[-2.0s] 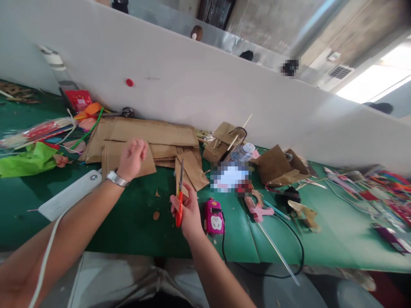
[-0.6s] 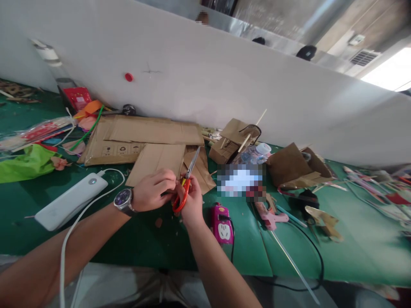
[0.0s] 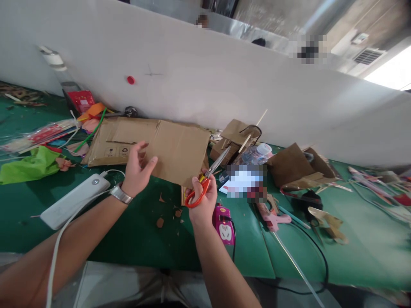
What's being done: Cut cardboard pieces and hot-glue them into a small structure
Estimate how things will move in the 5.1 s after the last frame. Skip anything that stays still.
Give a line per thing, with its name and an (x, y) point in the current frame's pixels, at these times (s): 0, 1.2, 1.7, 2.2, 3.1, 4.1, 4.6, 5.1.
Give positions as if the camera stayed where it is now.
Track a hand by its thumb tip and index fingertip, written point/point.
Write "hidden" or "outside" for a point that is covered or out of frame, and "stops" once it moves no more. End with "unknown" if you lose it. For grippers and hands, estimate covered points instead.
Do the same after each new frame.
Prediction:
red and yellow handled scissors: (204, 181) (177, 197) (163, 248) (163, 190) (164, 199) (179, 208) (173, 229) (175, 230)
large square cardboard sheet: (179, 152) hidden (143, 133) (121, 123) (129, 127) (133, 130) (151, 160) (154, 164)
smooth rectangular cardboard piece: (188, 188) (188, 188) (188, 188) (188, 188) (188, 188) (188, 188) (188, 188) (186, 172)
right hand: (195, 176)/(202, 172) (170, 187)/(170, 188) (148, 260)/(150, 256) (157, 192)/(151, 190) (161, 196)/(156, 198) (176, 199)/(182, 199) (178, 232)/(177, 214) (179, 196)/(185, 183)

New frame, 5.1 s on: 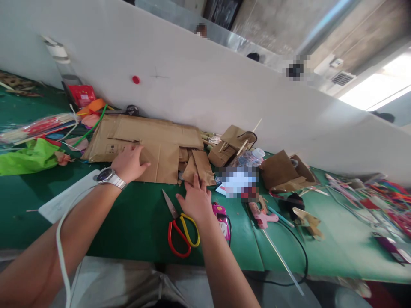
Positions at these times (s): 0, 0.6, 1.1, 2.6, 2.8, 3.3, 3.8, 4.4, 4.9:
red and yellow handled scissors: (179, 225) (179, 225) (179, 225) (190, 201) (189, 199) (189, 200) (190, 199) (189, 197) (188, 195)
large square cardboard sheet: (157, 163) (164, 174) stops
smooth rectangular cardboard piece: (190, 171) (189, 164) (186, 164) (157, 155) (158, 156) (160, 156) stops
left hand: (148, 162)/(143, 146) (163, 158)/(163, 157) (161, 162)/(156, 167) (161, 159)/(163, 164) (162, 161)/(166, 167) (163, 161)/(167, 165) (164, 163)/(169, 170) (164, 163)/(168, 167) (163, 162)/(166, 166)
right hand: (179, 194)/(185, 182) (216, 179)/(218, 170) (215, 179)/(214, 183) (189, 201)/(182, 188) (187, 199)/(180, 185) (188, 200)/(179, 186) (186, 198)/(179, 186) (185, 197)/(179, 184) (182, 197)/(180, 199)

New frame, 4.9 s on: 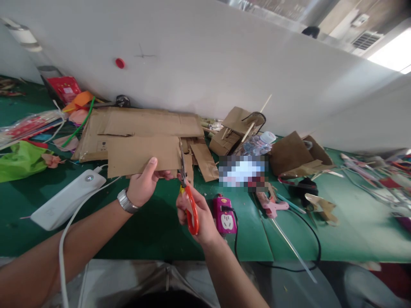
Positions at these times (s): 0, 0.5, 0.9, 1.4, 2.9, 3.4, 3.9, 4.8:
red and yellow handled scissors: (187, 192) (184, 189) (185, 190) (191, 190) (191, 187) (191, 189) (171, 218) (174, 224)
smooth rectangular cardboard piece: (144, 156) (144, 156) (145, 156) (150, 159) (153, 160) (140, 152) (135, 149) (149, 162)
left hand: (157, 157)/(162, 160) (158, 156)/(161, 159) (159, 157)/(163, 162) (164, 160)/(170, 168) (164, 164)/(171, 170) (150, 155)/(151, 157) (147, 155)/(150, 139) (144, 165)/(174, 157)
right hand: (180, 195)/(178, 195) (179, 192)/(175, 177) (180, 191)/(175, 182) (186, 183)/(182, 187) (181, 177)/(179, 183) (183, 181)/(181, 178) (173, 223)/(170, 205) (194, 182)/(196, 177)

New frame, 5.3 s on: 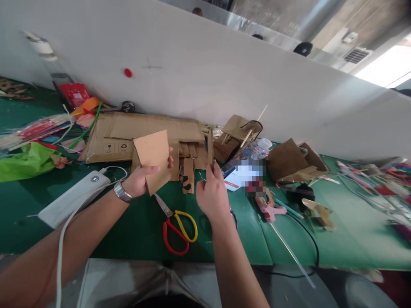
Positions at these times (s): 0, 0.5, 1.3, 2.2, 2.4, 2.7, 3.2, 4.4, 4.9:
smooth rectangular cardboard piece: (153, 160) (153, 160) (154, 159) (154, 161) (154, 163) (152, 161) (159, 169) hidden (161, 174)
creased rectangular cardboard piece: (210, 150) (167, 150) (182, 156) (182, 155) (182, 155) (186, 158) hidden (168, 175) (191, 167)
right hand: (201, 179)/(204, 163) (175, 175)/(178, 169) (183, 175)/(182, 168) (182, 171)/(185, 161) (184, 173)/(185, 163) (187, 176)/(189, 167) unknown

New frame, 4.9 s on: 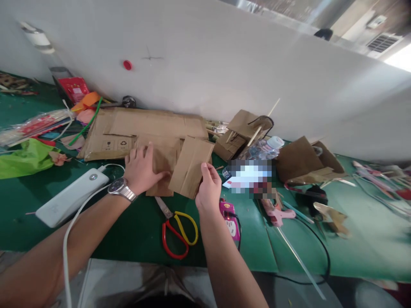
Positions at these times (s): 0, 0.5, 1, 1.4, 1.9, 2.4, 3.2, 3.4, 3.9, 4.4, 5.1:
large square cardboard sheet: (156, 154) (156, 154) (156, 154) (156, 154) (156, 154) (156, 154) (156, 154) (156, 154) (156, 154) (151, 174) (105, 213)
smooth rectangular cardboard piece: (161, 173) (160, 167) (162, 166) (163, 163) (166, 165) (164, 166) (165, 169) (165, 173) (142, 141) (137, 133) (71, 167)
creased rectangular cardboard piece: (191, 167) (187, 176) (184, 177) (193, 163) (191, 164) (191, 163) (191, 166) (192, 163) (171, 162) (180, 156) (153, 208)
left hand: (168, 170)/(154, 143) (163, 169)/(156, 140) (169, 166)/(158, 142) (167, 175)/(171, 167) (175, 188)/(178, 160) (173, 192)/(177, 177) (172, 197)/(177, 181) (175, 198)/(183, 171) (158, 159)/(153, 138) (154, 155)/(149, 140) (99, 176)/(101, 166)
right hand: (204, 163)/(202, 166) (196, 165)/(197, 163) (190, 167)/(190, 164) (197, 164)/(199, 159) (195, 166)/(197, 163) (195, 168)/(197, 162) (195, 169)/(196, 165) (190, 170)/(195, 164) (176, 167)/(177, 161) (176, 164)/(176, 163) (154, 215)/(152, 210)

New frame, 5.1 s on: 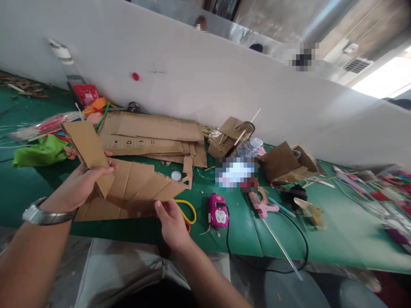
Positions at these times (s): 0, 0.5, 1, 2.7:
large square cardboard sheet: (119, 193) (155, 194) stops
smooth rectangular cardboard piece: (90, 157) (107, 167) (133, 174) hidden
creased rectangular cardboard piece: (156, 194) (186, 166) (177, 171) (171, 179)
left hand: (112, 166)/(112, 158) (129, 175)/(131, 167) (148, 191)/(152, 170) unknown
right hand: (158, 199)/(155, 197) (183, 172)/(183, 172) (175, 180)/(176, 177) (175, 186)/(172, 185)

